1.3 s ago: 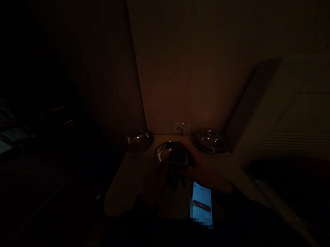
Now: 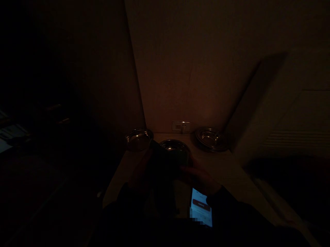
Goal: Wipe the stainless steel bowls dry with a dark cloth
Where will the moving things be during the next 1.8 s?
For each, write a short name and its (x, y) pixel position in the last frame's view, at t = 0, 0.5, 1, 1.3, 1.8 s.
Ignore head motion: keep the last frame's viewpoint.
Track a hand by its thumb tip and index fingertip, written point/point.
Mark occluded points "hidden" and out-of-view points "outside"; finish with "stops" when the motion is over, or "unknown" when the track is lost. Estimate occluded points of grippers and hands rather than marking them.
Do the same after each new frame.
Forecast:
dark green cloth: (166, 172) (172, 164) (174, 170) (171, 177) (174, 186)
left hand: (153, 146)/(154, 143) (158, 160)/(153, 146) (166, 172)/(165, 162) (163, 166)/(166, 164) (172, 179)/(176, 172)
right hand: (182, 163)/(183, 146) (188, 167)/(184, 147) (188, 156)/(183, 153) (183, 172)/(178, 165) (184, 182)/(180, 162)

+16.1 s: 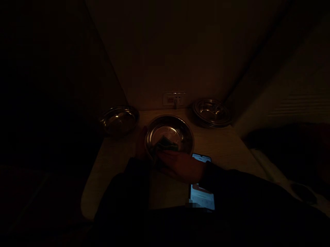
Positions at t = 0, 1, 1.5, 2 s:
dark green cloth: (164, 147) (163, 147) (172, 148) (171, 147)
left hand: (149, 123)/(154, 121) (145, 124)/(161, 125) (142, 125)/(154, 123) (143, 126)/(154, 124)
right hand: (160, 170)/(153, 156) (165, 163)/(159, 154) (170, 167)/(165, 156) (171, 169)/(164, 156)

